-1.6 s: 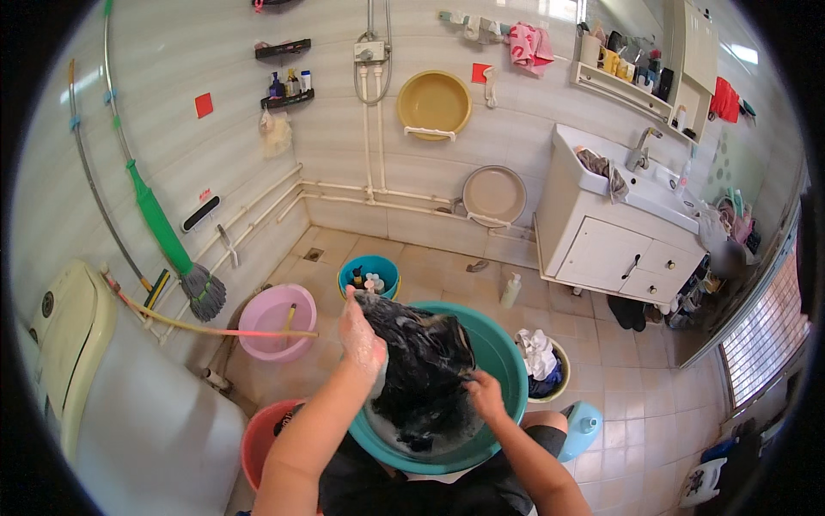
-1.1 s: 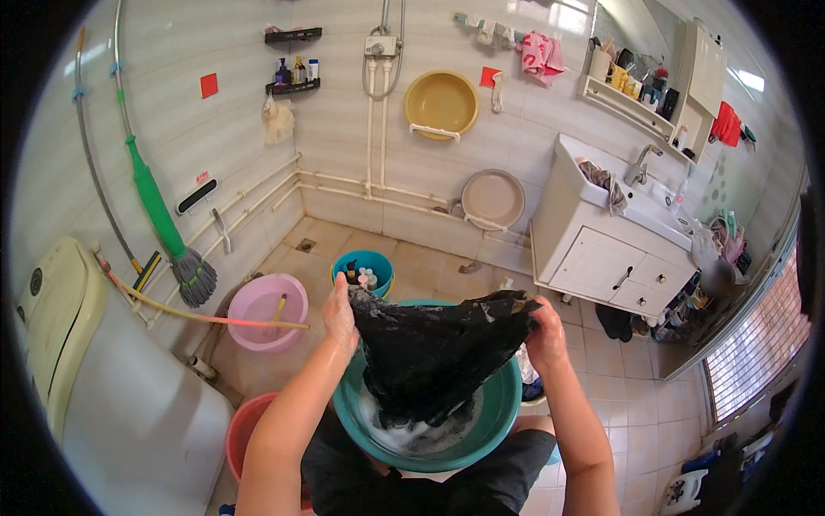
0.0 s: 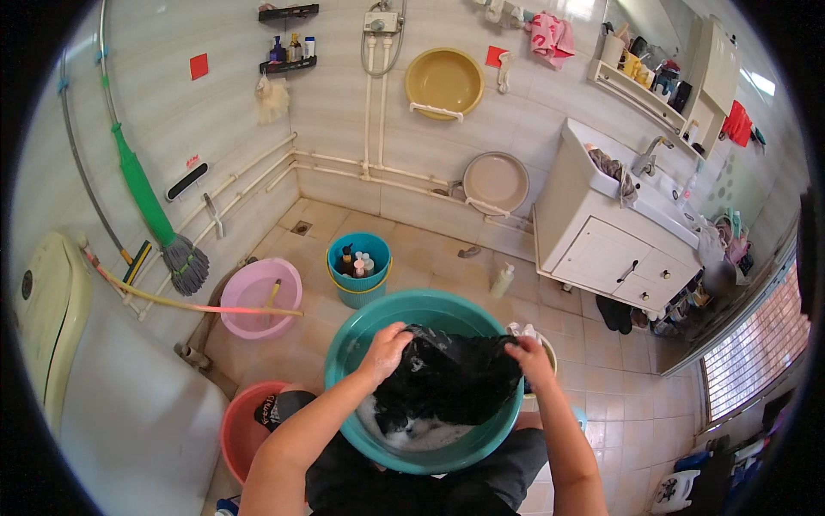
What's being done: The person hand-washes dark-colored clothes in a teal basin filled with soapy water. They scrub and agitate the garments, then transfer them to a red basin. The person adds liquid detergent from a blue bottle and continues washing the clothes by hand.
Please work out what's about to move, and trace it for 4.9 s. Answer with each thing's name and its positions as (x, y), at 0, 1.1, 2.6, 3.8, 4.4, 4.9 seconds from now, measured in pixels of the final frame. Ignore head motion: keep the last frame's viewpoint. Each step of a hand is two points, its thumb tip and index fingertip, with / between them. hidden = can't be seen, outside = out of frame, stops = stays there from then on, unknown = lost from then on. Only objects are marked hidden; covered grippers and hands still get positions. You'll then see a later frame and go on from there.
black garment with a brown section: (445, 378) (429, 375) (451, 374) (425, 376) (429, 379) (435, 386)
left hand: (407, 335)/(409, 331) (391, 332)/(388, 322) (445, 282)/(442, 296) (403, 381)/(392, 375) (407, 390)/(403, 386) (407, 383)/(403, 372)
right hand: (506, 346)/(511, 339) (481, 345)/(473, 339) (483, 361)/(485, 359) (429, 405)/(442, 393) (432, 390)/(437, 385) (447, 371)/(438, 373)

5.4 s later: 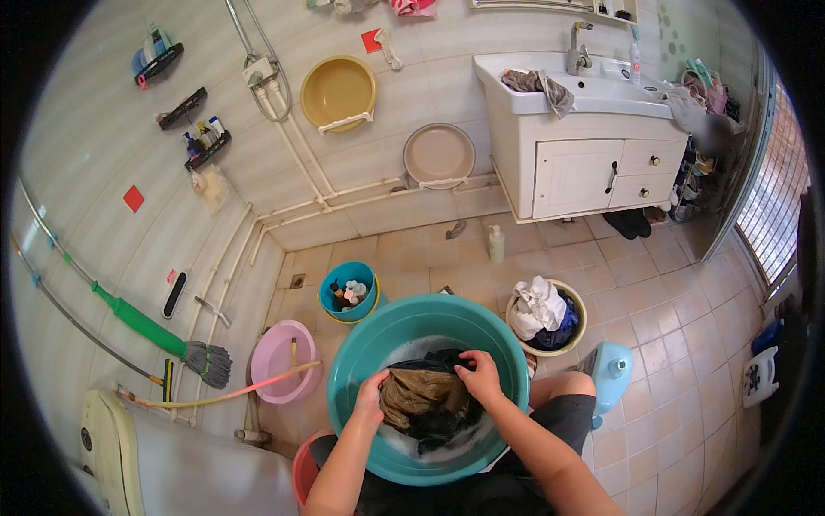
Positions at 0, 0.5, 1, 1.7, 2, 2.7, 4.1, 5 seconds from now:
black garment with a brown section: (432, 397) (435, 396) (418, 382) (426, 387) (422, 355) (413, 377) (441, 385) (423, 388)
left hand: (385, 372)/(390, 373) (410, 403)/(406, 397) (335, 337)/(339, 332) (392, 363)/(393, 333) (417, 371)/(419, 349) (355, 328)/(356, 318) (433, 395)/(431, 381) (417, 368)/(425, 370)
right hand: (454, 369)/(460, 359) (446, 384)/(449, 375) (468, 349)/(470, 348) (425, 322)/(413, 325) (388, 271)/(376, 278) (463, 291)/(459, 298) (460, 390)/(461, 369) (409, 372)/(423, 376)

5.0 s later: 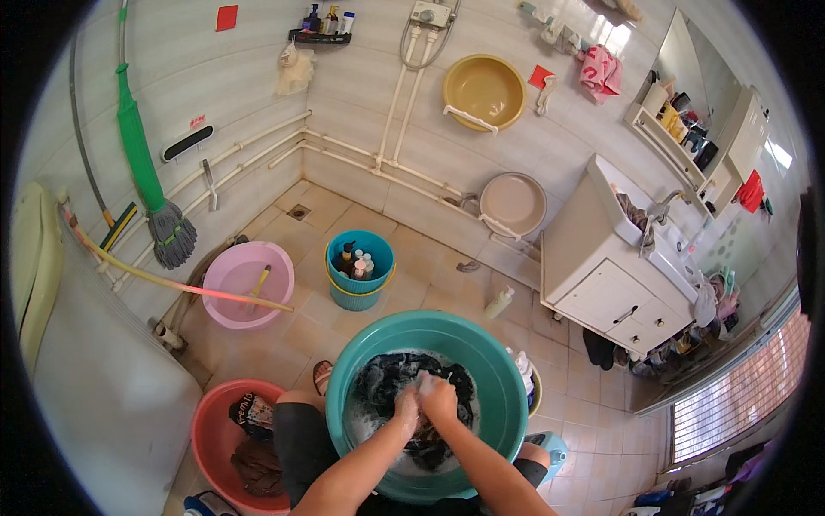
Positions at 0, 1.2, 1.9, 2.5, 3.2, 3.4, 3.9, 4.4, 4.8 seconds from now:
black garment with a brown section: (415, 402) (417, 402) (415, 401) (422, 404) (427, 406) (423, 405) (427, 404) stops
left hand: (416, 380)/(423, 386) (419, 386)/(425, 390) (414, 388)/(406, 400) (444, 394)/(446, 396) (421, 385)/(428, 392) (418, 378)/(426, 388) (431, 383)/(427, 394) (439, 357)/(426, 359) (482, 368)/(473, 352)
right hand: (417, 383)/(423, 392) (426, 384)/(430, 394) (436, 397)/(444, 400) (453, 388)/(439, 400) (482, 392)/(476, 397) (430, 394)/(432, 396) (441, 393)/(443, 404) (466, 428)/(469, 421) (437, 393)/(433, 368)

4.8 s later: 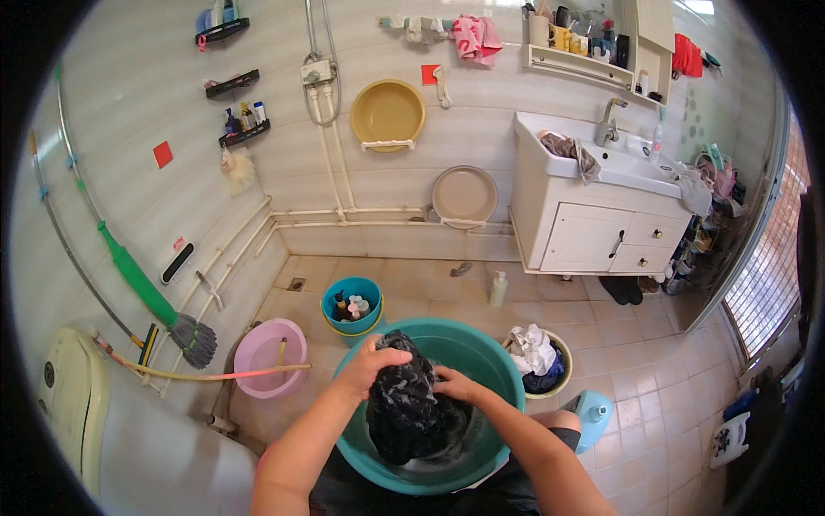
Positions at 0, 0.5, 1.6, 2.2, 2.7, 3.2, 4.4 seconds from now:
black garment with a brown section: (410, 402) (421, 404) (423, 424) (423, 425) (423, 413) (435, 413) (417, 424)
left hand: (402, 352)/(400, 342) (374, 375)/(375, 368) (406, 434)/(393, 428) (409, 403)/(404, 411) (395, 359)/(396, 363) (400, 401)/(400, 399) (372, 411)/(371, 402)
right hand: (432, 391)/(423, 370) (484, 365)/(500, 361) (454, 427)/(465, 420) (472, 409)/(476, 409) (485, 379)/(475, 379) (466, 364)/(462, 357) (465, 402)/(468, 381)

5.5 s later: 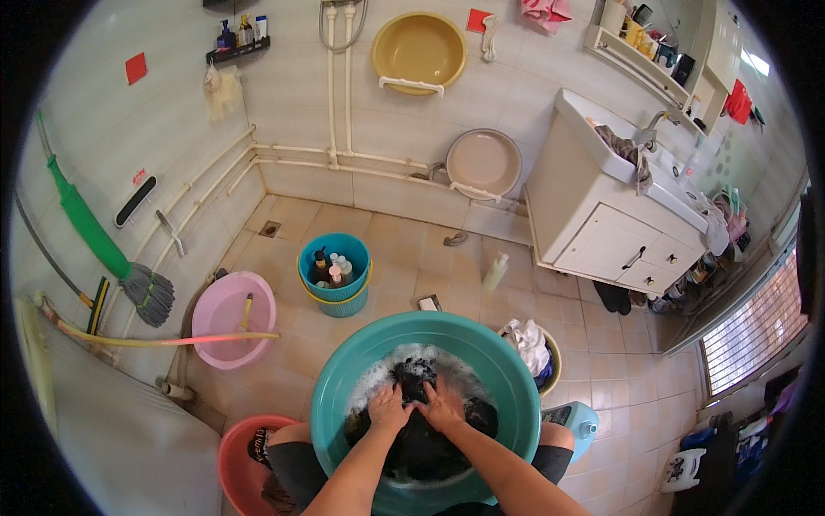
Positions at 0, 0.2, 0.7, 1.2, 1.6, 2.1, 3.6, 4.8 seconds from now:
left hand: (412, 405)/(398, 384) (409, 409)/(401, 400) (387, 391)/(377, 391) (392, 377)/(394, 378) (411, 386)/(416, 384) (388, 388)/(373, 396) (405, 384)/(410, 383) (404, 379)/(415, 380)
right hand: (418, 404)/(428, 381) (424, 405)/(431, 388) (422, 401)/(441, 379) (405, 413)/(417, 381) (415, 385)/(422, 390) (427, 382)/(439, 372) (407, 383)/(414, 389) (413, 380)/(417, 384)

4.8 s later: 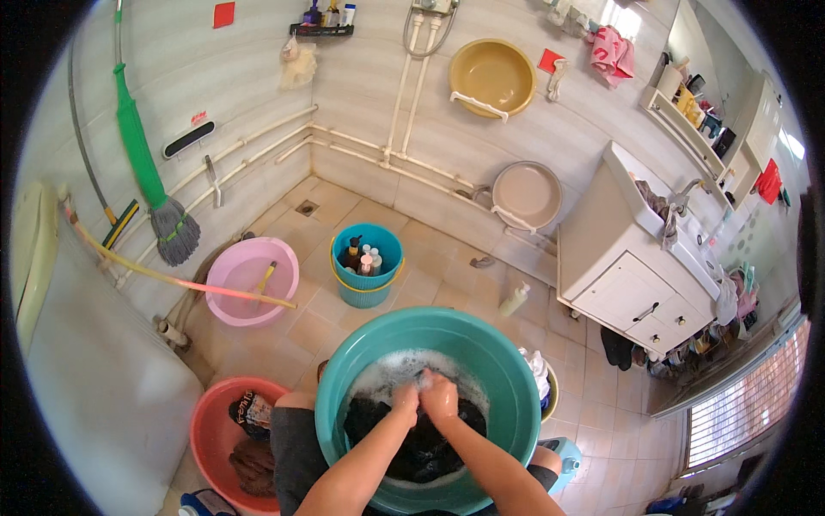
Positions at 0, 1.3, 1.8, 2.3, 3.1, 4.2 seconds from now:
black garment with a brown section: (418, 436) (416, 430) (416, 437) (419, 429) (423, 420) (429, 422)
left hand: (414, 374)/(423, 378) (405, 386)/(395, 381) (411, 374)/(421, 381) (401, 380)/(391, 381) (397, 331)/(393, 348) (403, 366)/(406, 362)
right hand: (424, 376)/(425, 381) (436, 391)/(453, 384) (417, 384)/(423, 387) (433, 381)/(447, 380) (460, 409)/(463, 396) (473, 410)/(471, 403)

